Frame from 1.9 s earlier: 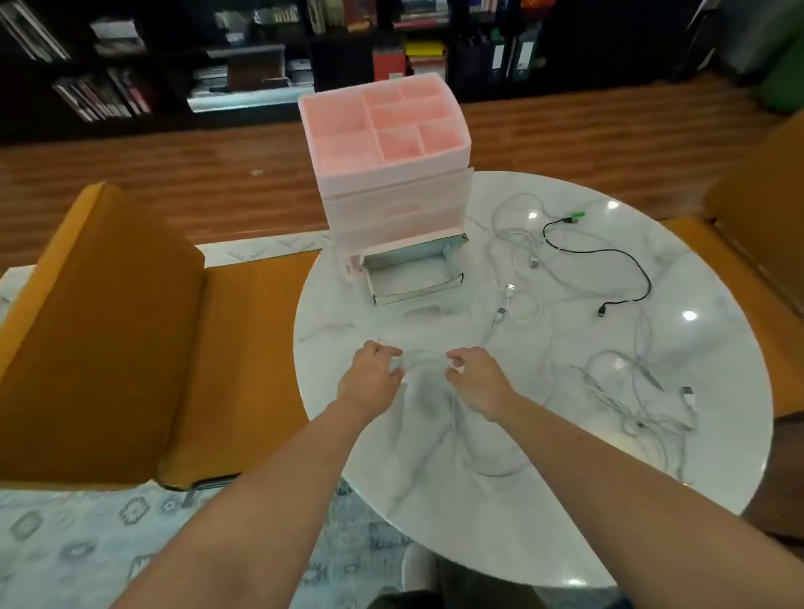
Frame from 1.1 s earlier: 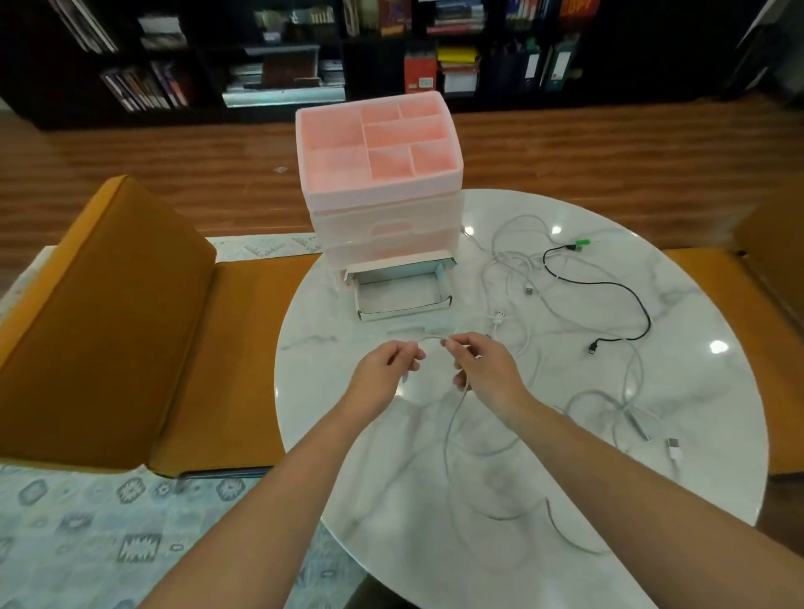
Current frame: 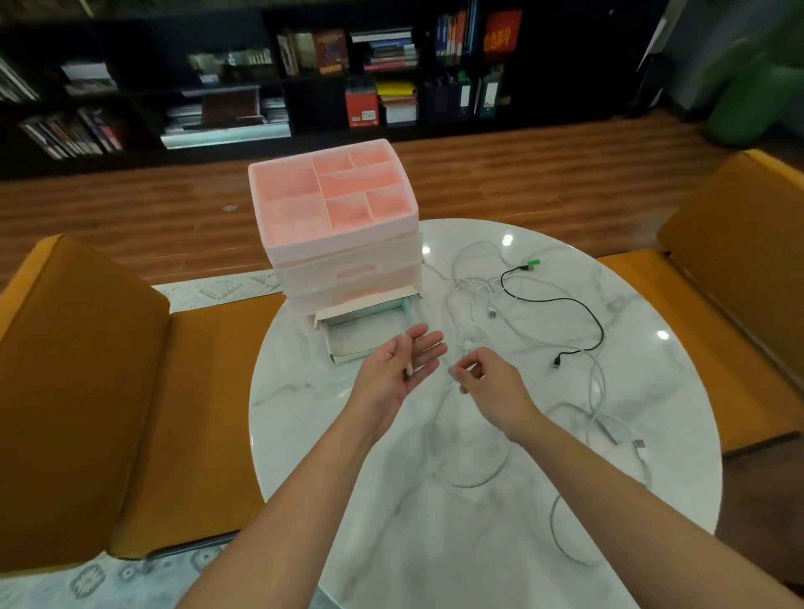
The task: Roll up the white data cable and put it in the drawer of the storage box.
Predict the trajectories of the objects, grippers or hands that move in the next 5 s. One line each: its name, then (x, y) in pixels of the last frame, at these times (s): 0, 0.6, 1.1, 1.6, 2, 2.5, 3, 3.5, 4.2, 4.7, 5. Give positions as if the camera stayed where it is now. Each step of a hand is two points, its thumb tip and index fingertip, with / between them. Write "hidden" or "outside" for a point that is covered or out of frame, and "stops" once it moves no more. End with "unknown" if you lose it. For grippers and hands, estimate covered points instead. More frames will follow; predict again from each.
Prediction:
white data cable: (455, 373) (449, 407) (460, 360) (442, 362) (437, 378) (464, 372) (476, 365) (444, 370) (472, 355) (460, 316) (481, 312)
left hand: (408, 333)/(428, 329) (423, 361)/(444, 374) (446, 373)/(472, 382) (432, 331)/(442, 315) (440, 352)/(435, 325) (458, 367)/(487, 387) (471, 333)/(487, 363) (447, 336)/(462, 333) (462, 336)/(481, 365) (451, 285)/(457, 273) (498, 313)/(503, 293)
right hand: (453, 365)/(458, 368) (446, 412)/(442, 422) (476, 346)/(481, 345) (455, 380)/(440, 384) (460, 419)/(444, 406) (481, 349)/(480, 348) (488, 358)/(473, 357) (461, 401)/(455, 417) (494, 335)/(478, 331) (491, 370)/(482, 361) (505, 364)/(500, 371)

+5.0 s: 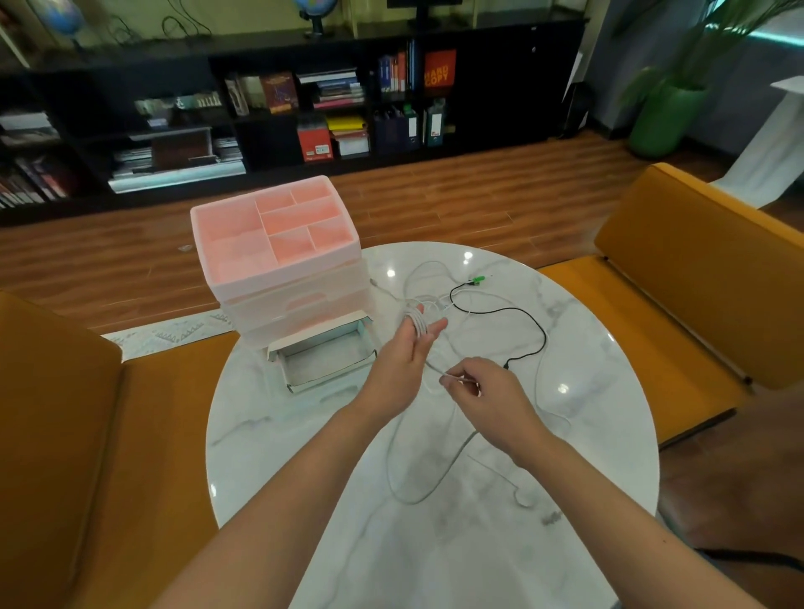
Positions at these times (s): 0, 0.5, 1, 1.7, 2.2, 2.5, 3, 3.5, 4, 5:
white data cable: (420, 330) (449, 345) (460, 360) (451, 369) (444, 365) (446, 369) (444, 372) (443, 366) (447, 362) (429, 333)
left hand: (434, 329)/(439, 310) (443, 336)/(455, 351) (452, 336)/(442, 365) (436, 340)/(428, 369) (424, 332)/(413, 358) (430, 334)/(420, 362) (430, 336)/(420, 366) (435, 328)/(452, 364) (432, 331)/(444, 359) (402, 309)/(416, 333)
right hand: (446, 376)/(442, 383) (474, 327)/(490, 321) (485, 316)/(504, 333) (488, 332)/(479, 357) (481, 354)/(472, 343) (476, 354)/(462, 349) (462, 367)/(448, 359) (461, 356)/(447, 350) (444, 366)/(472, 357) (493, 343)/(484, 334)

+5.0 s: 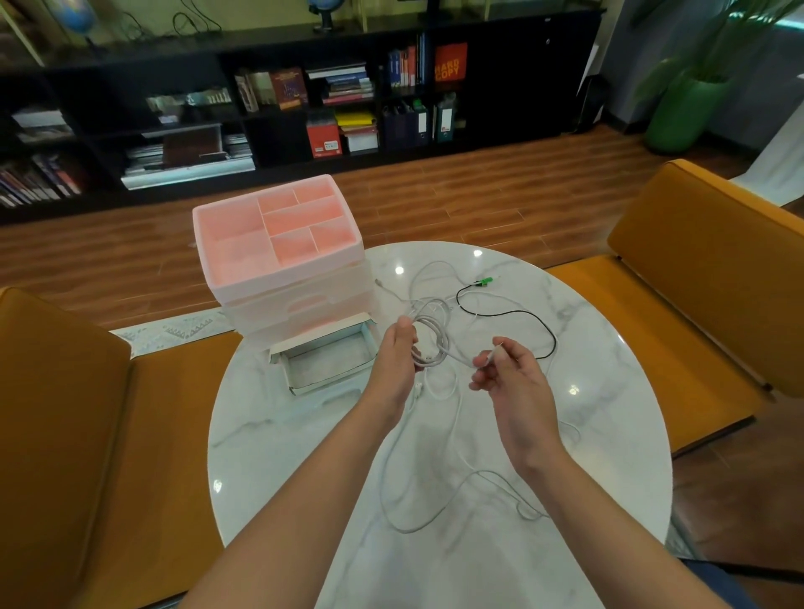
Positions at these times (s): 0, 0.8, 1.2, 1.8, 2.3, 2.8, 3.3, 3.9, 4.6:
white data cable: (431, 340) (442, 343) (416, 331) (432, 347) (433, 340) (442, 355) (443, 353) (440, 350) (458, 356)
left hand: (403, 315)/(418, 339) (424, 317)/(435, 344) (388, 308)/(406, 327) (407, 321)/(420, 340) (405, 315)/(424, 334) (429, 335)/(436, 330) (432, 343)/(439, 340) (433, 351)/(433, 339) (452, 353)/(453, 346)
right hand: (497, 352)/(488, 342) (430, 381)/(441, 384) (459, 391)/(469, 392) (463, 367)/(455, 370) (449, 352)/(466, 369) (459, 346)/(453, 361) (470, 347)/(459, 349) (489, 356)/(474, 351) (484, 351)/(476, 352)

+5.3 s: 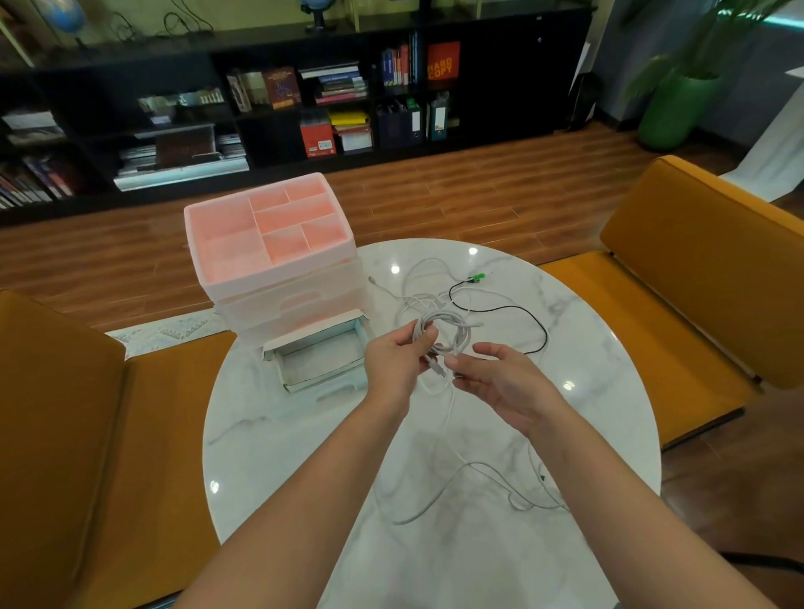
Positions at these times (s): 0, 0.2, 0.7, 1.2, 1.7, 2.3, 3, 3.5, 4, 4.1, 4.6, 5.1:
white data cable: (443, 335) (434, 329) (443, 343) (443, 354) (441, 348) (444, 345) (450, 353) (445, 349) (432, 345) (436, 343) (434, 352) (441, 351)
left hand: (435, 331)/(435, 324) (428, 323)/(425, 315) (437, 342)/(434, 332) (439, 340)/(442, 348) (437, 330)/(440, 332) (438, 331)/(444, 335) (446, 346)/(447, 348) (461, 367)/(442, 360) (441, 350)/(431, 345) (445, 350)/(435, 345) (453, 352)/(449, 345) (446, 332)/(461, 349)
right hand: (447, 364)/(464, 347) (439, 389)/(438, 358) (480, 379)/(474, 379) (459, 351)/(474, 373) (444, 363)/(448, 381) (456, 345)/(452, 342) (453, 363)/(452, 370) (469, 341)/(465, 364) (461, 353)/(458, 352) (464, 352)/(459, 351) (454, 357)/(447, 347) (450, 365)/(449, 355)

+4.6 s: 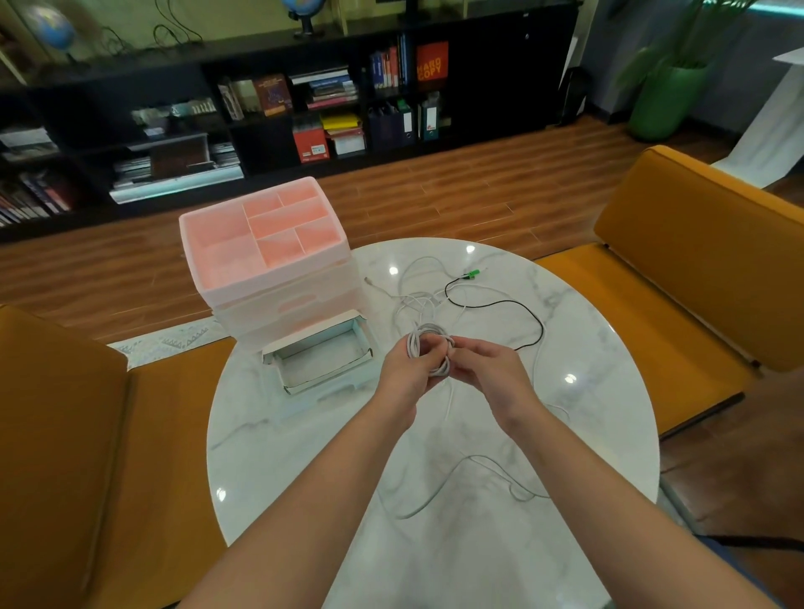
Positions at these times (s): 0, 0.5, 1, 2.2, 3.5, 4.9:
white data cable: (430, 348) (438, 345) (447, 350) (453, 349) (440, 351) (415, 376)
left hand: (448, 346)/(444, 340) (440, 327)/(456, 343) (438, 340)/(446, 344) (444, 348)/(445, 344) (443, 346)/(445, 352) (403, 351)/(405, 353)
right hand: (450, 352)/(442, 342) (446, 359)/(445, 350) (456, 348)/(461, 343) (448, 352)/(449, 341) (447, 355)/(446, 347) (429, 369)/(437, 352)

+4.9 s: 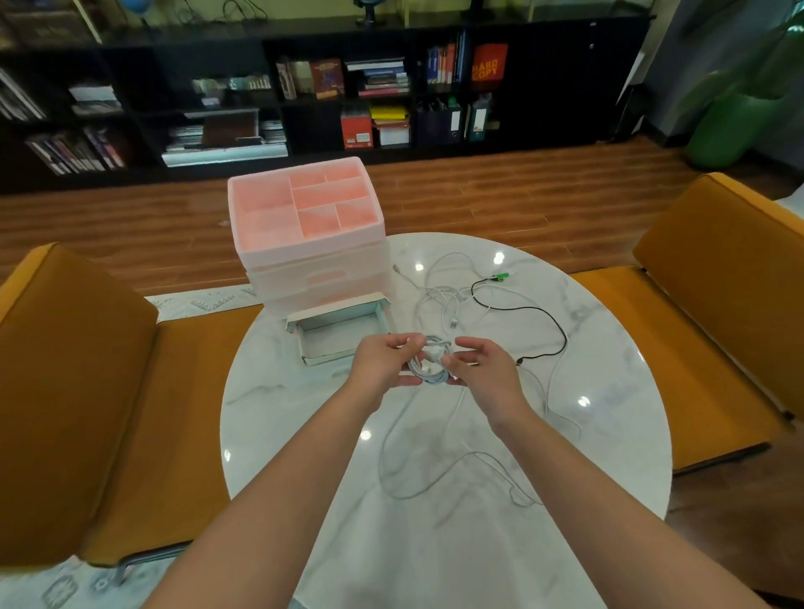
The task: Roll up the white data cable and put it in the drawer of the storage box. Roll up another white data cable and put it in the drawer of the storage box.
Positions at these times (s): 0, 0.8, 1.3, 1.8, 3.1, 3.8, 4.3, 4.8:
white data cable: (432, 359) (334, 338) (317, 330) (317, 335) stops
white data cable: (432, 482) (432, 482) (432, 482) (432, 482) (453, 438) (467, 349) (482, 310) (506, 274)
left hand: (422, 338)/(424, 340) (315, 331)/(316, 333) (306, 344)/(291, 341) (306, 347)/(290, 339) (449, 457)/(441, 465) (395, 289)/(418, 309) (465, 284)/(469, 325) (438, 313)/(442, 339)
right hand: (445, 358)/(456, 344) (351, 348)/(360, 339) (337, 332)/(338, 330) (334, 332)/(344, 326) (480, 438)/(450, 428) (515, 402)/(507, 396) (498, 311)/(495, 308) (550, 294)/(539, 293)

